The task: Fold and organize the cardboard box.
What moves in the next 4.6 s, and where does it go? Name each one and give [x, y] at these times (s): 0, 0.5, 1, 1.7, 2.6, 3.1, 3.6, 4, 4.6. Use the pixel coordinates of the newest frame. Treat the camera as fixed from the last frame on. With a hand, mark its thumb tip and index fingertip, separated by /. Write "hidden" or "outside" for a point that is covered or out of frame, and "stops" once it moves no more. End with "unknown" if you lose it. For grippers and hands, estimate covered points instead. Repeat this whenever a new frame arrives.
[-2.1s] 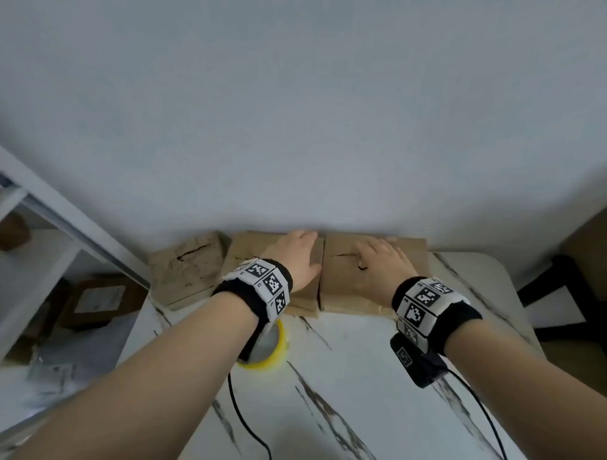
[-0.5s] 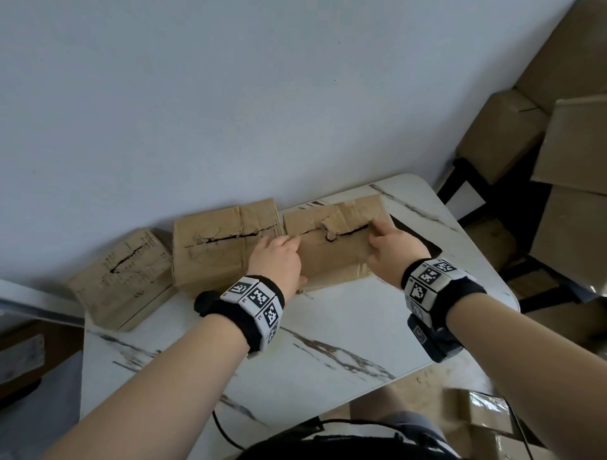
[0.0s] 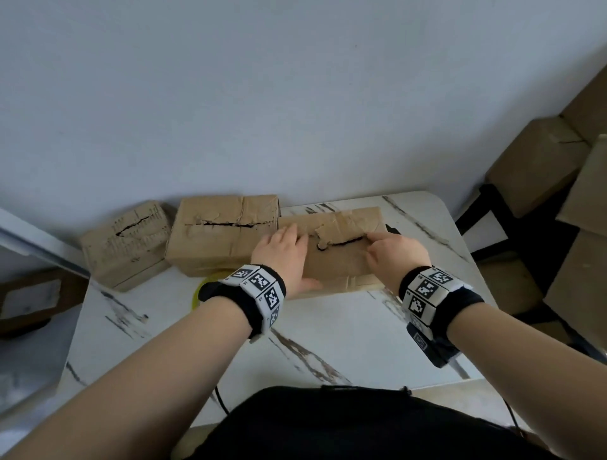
brown cardboard box with torn top: [334, 251] [341, 258] stops
left hand: [324, 280]/[306, 230] [331, 288]/[308, 240] [332, 275]/[304, 248] [317, 258]/[311, 250] [311, 261]/[319, 249] [315, 251]/[311, 250] [312, 247]/[311, 241] [325, 272]/[313, 237] [347, 293]/[324, 247]
right hand: [371, 246]/[372, 256] [349, 248]/[349, 217] [355, 237]/[360, 236] [359, 232]/[363, 232] [358, 234]/[364, 234] [354, 252]/[360, 227] [356, 253]/[357, 225] [352, 251]/[357, 226] [337, 284]/[340, 241]

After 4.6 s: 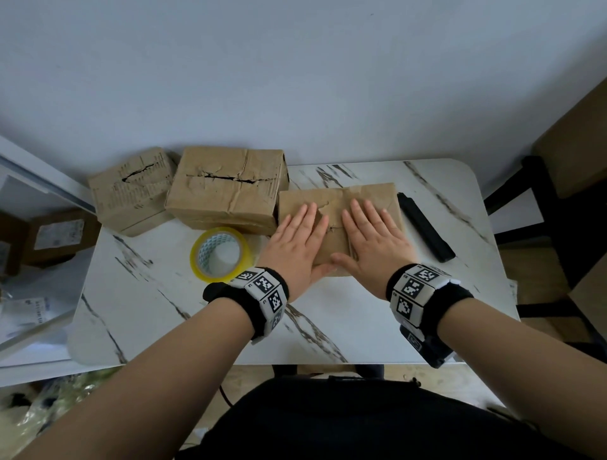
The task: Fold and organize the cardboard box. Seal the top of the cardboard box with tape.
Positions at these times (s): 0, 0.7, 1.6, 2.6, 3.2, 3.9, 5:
brown cardboard box with torn top: [340, 229] [339, 231] [340, 228] [349, 245] stops
yellow roll of packing tape: [221, 255] [221, 255] [221, 255] [194, 257] [213, 244] [312, 212] [406, 226]
left hand: [340, 262]/[325, 212] [338, 261]/[324, 209] [337, 260]/[325, 210] [235, 267]/[231, 261] [237, 232]/[242, 221] [296, 162]/[291, 169] [322, 170]/[322, 175]
right hand: [330, 252]/[344, 207] [337, 232]/[352, 209] [329, 229]/[344, 190] [281, 246]/[273, 242] [248, 222]/[254, 230] [316, 194]/[319, 198] [358, 174]/[361, 178]

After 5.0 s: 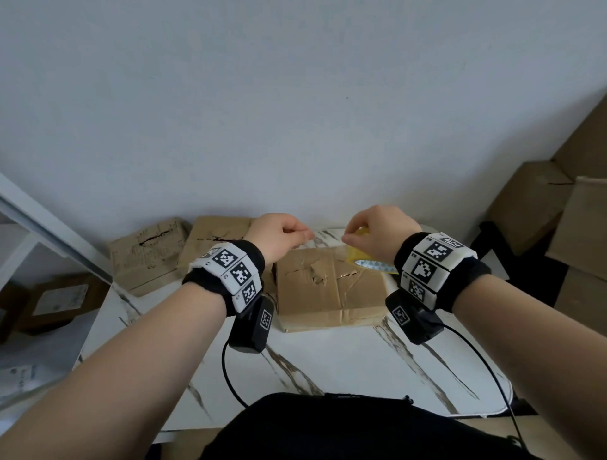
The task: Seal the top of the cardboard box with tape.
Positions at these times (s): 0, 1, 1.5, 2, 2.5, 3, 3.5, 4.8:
yellow roll of packing tape: [370, 255] [428, 249] [370, 263] [383, 260] [394, 260] [438, 249] [427, 250] [402, 243]
left hand: [313, 230]/[313, 234] [337, 290]/[323, 246] [321, 246]/[320, 252] [310, 250]/[306, 256] [296, 255]/[290, 269] [297, 263]/[289, 280] [295, 266]/[289, 283] [297, 247]/[286, 261]
right hand: [341, 232]/[344, 235] [363, 248]/[364, 254] [347, 243]/[345, 238] [355, 234]/[375, 246] [367, 239]/[387, 246] [379, 250]/[388, 255] [380, 252]/[381, 264] [392, 245]/[396, 226]

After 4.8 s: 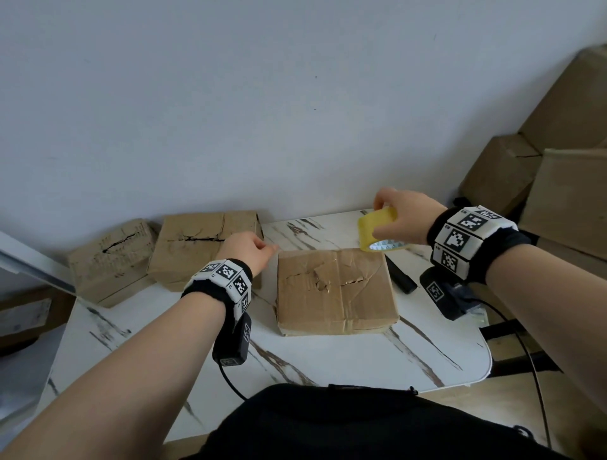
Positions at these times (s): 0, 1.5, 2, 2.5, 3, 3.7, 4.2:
yellow roll of packing tape: [383, 230] [403, 229] [404, 225] [388, 241] [465, 260] [412, 285] [417, 291]
left hand: [276, 241]/[266, 257] [275, 262]/[268, 254] [325, 286]/[302, 247] [348, 303]/[310, 252] [351, 306]/[320, 254] [386, 307]/[353, 257] [405, 316]/[394, 269]
right hand: [373, 232]/[376, 211] [349, 254]/[351, 249] [355, 255]/[350, 237] [369, 228]/[384, 220] [440, 247]/[460, 240] [389, 267]/[408, 265] [401, 261]/[413, 276]

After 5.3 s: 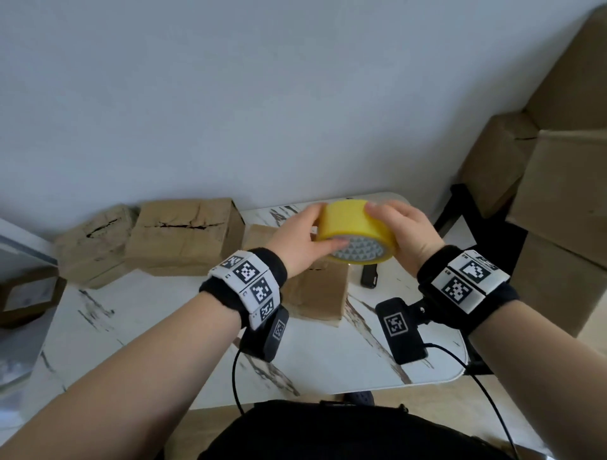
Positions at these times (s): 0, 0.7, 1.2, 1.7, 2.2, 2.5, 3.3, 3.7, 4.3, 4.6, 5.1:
yellow roll of packing tape: [356, 231] [294, 222] [279, 220] [280, 227] [276, 226] [277, 225] [274, 227] [274, 226] [274, 226] [275, 223] [276, 221]
left hand: [349, 242]/[332, 207] [304, 227]/[282, 189] [294, 251]/[267, 180] [293, 265]/[277, 188] [295, 258]/[261, 181] [298, 257]/[267, 184] [295, 257]/[264, 188] [294, 256]/[263, 184] [292, 261]/[264, 183] [292, 256]/[264, 178] [288, 258]/[269, 174]
right hand: [357, 209]/[367, 213] [309, 200]/[311, 206] [294, 215]/[290, 215] [302, 218]/[293, 227] [288, 226]/[283, 218] [296, 228]/[284, 223] [287, 230]/[280, 226] [287, 224]/[282, 221] [283, 224]/[281, 231] [287, 218]/[286, 225] [295, 213]/[289, 224]

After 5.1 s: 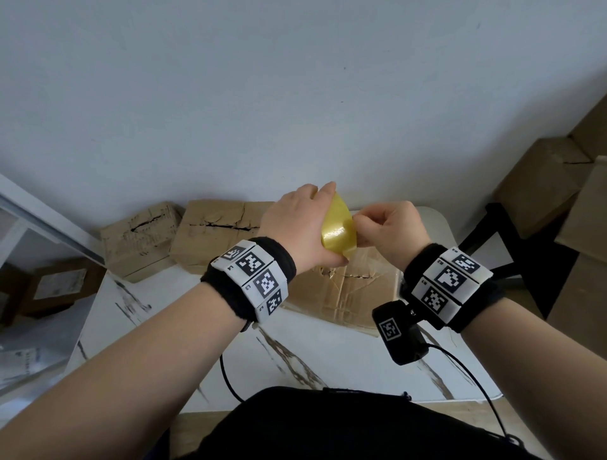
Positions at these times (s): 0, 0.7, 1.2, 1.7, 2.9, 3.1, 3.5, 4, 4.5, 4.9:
yellow roll of packing tape: [336, 226] [339, 251] [344, 250] [320, 241] [296, 233] stops
black utility knife: [414, 287] [414, 287] [424, 242] [400, 198] [378, 249] [383, 232] [372, 224] [362, 220] [361, 214] [367, 215]
left hand: [348, 263]/[331, 180] [359, 274]/[337, 215] [359, 264]/[335, 209] [328, 245]/[330, 221] [308, 228]/[306, 213] [312, 229]/[310, 214] [320, 229]/[306, 209] [316, 226]/[306, 206] [317, 225]/[306, 205] [315, 225]/[300, 201]
right hand: [355, 220]/[349, 230] [398, 222]/[391, 229] [402, 277]/[403, 271] [391, 225]/[396, 203] [387, 243]/[390, 241] [389, 233]/[393, 236] [375, 229]/[377, 228] [372, 231]/[378, 236] [370, 227]/[375, 229] [374, 228]/[378, 226]

